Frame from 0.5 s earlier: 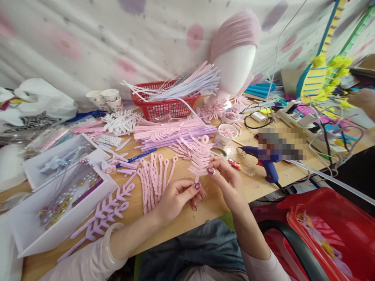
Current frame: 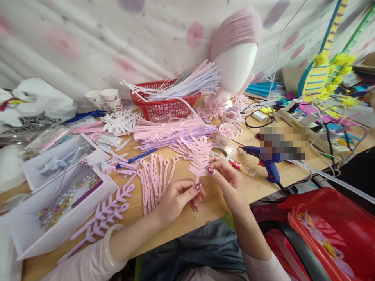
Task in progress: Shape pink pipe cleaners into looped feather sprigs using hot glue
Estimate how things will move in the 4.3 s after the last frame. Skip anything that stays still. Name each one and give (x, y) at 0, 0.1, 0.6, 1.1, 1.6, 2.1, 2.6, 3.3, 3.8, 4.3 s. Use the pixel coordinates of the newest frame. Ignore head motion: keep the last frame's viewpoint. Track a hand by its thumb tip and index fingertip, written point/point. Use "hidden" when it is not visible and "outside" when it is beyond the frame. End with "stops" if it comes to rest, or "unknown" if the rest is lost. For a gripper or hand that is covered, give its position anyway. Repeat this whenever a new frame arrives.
pink pipe-cleaner feather sprig: (200, 158) (199, 157) (190, 153) (194, 152) (197, 153) (198, 154) (199, 154) (202, 154) (194, 151) (192, 152)
blue hot glue gun: (265, 158) (265, 158) (265, 156) (275, 156) (242, 191) (236, 190) (235, 191) (243, 188) (267, 158) (264, 156)
left hand: (203, 185)/(204, 199) (203, 183)/(204, 198) (198, 177)/(200, 184) (197, 177)/(201, 186) (199, 178)/(204, 188) (200, 178)/(204, 190) (199, 178)/(203, 190) (200, 179)/(201, 191) (197, 176)/(198, 187) (196, 176)/(197, 187)
right hand: (211, 168)/(210, 172) (216, 168)/(213, 171) (269, 169)/(278, 175) (266, 160)/(267, 164) (231, 196)/(229, 199) (222, 194)/(231, 199) (222, 195)/(233, 200) (233, 191)/(236, 195) (257, 153)/(258, 164) (269, 178)/(274, 188)

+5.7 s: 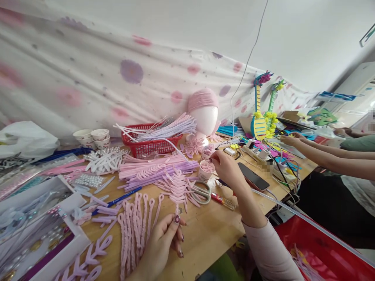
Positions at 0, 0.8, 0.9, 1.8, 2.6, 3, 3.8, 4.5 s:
pink pipe-cleaner feather sprig: (178, 189) (175, 189) (173, 188) (170, 187) (167, 186) (167, 186) (167, 187) (186, 196)
short pink pipe-cleaner piece: hidden (185, 223) (185, 224) (187, 219) (186, 218) (185, 219) (187, 218) (187, 214)
left hand: (182, 216)/(182, 228) (182, 218)/(185, 221) (181, 216)/(184, 219) (180, 216)/(182, 217) (179, 216)/(182, 214) (178, 215)/(180, 214) (179, 215)/(182, 216) (188, 223)/(194, 236)
right hand: (214, 161)/(209, 162) (188, 221)/(186, 222) (188, 221)/(186, 223) (193, 217)/(192, 219) (192, 216)/(192, 220) (191, 217)/(192, 220) (195, 216)/(196, 220) (197, 210)/(196, 213)

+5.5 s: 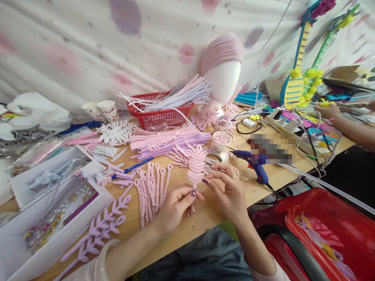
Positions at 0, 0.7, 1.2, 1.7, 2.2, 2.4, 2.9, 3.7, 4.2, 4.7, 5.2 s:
right hand: (207, 179)/(207, 180) (204, 177)/(203, 180) (203, 177)/(202, 180) (207, 174)/(202, 179) (221, 168)/(217, 182) (239, 163)/(219, 166) (235, 163)/(213, 152) (235, 166)/(215, 158) (234, 168)/(214, 160) (232, 169)/(212, 165) (231, 170)/(211, 168)

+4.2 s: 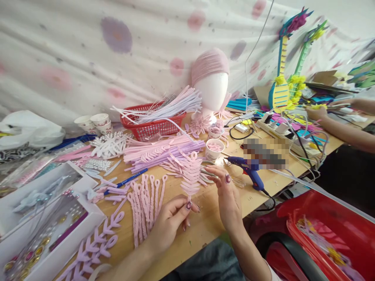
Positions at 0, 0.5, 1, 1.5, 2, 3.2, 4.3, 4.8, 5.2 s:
pink pipe-cleaner feather sprig: (192, 175) (192, 175) (191, 174) (191, 175) (191, 175) (191, 174) (191, 174) (179, 167) (157, 150)
left hand: (193, 202)/(198, 212) (193, 202)/(199, 212) (193, 202)/(199, 213) (194, 202)/(199, 212) (194, 202)/(199, 212) (194, 202)/(198, 213) (194, 203)/(198, 214) (187, 193)/(190, 202) (163, 172)/(162, 181)
right hand: (227, 176)/(207, 170) (224, 178)/(205, 174) (224, 179)/(204, 177) (223, 181)/(205, 183) (224, 184)/(206, 187) (201, 187)/(200, 192) (202, 189)/(200, 193) (215, 187)/(212, 197) (217, 185)/(218, 202)

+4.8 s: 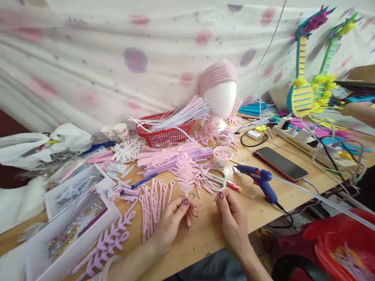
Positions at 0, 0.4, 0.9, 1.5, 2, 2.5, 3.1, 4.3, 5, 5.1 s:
pink pipe-cleaner feather sprig: (186, 173) (165, 157) (151, 158) stops
pink looped pipe-cleaner stem: hidden hidden hidden hidden hidden hidden hidden hidden (182, 210) (191, 217)
left hand: (191, 199)/(194, 208) (170, 178)/(169, 186) (144, 167)/(142, 174) unknown
right hand: (220, 195)/(217, 205) (222, 194)/(224, 212) (224, 197)/(227, 216) unknown

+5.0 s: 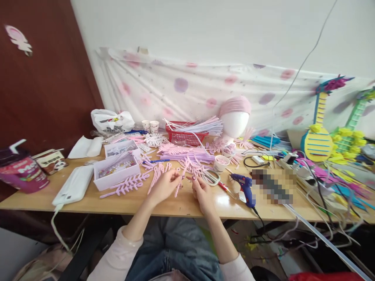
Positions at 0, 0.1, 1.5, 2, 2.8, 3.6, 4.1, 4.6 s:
pink looped pipe-cleaner stem: (182, 178) (186, 184) (197, 182) (197, 185) (201, 188) (197, 192) stops
left hand: (181, 176)/(181, 181) (186, 180)/(185, 185) (198, 183)/(198, 189) (195, 186)/(196, 195) (190, 193)/(193, 205) (199, 187)/(200, 197) (197, 187)/(197, 194) (198, 187)/(197, 194)

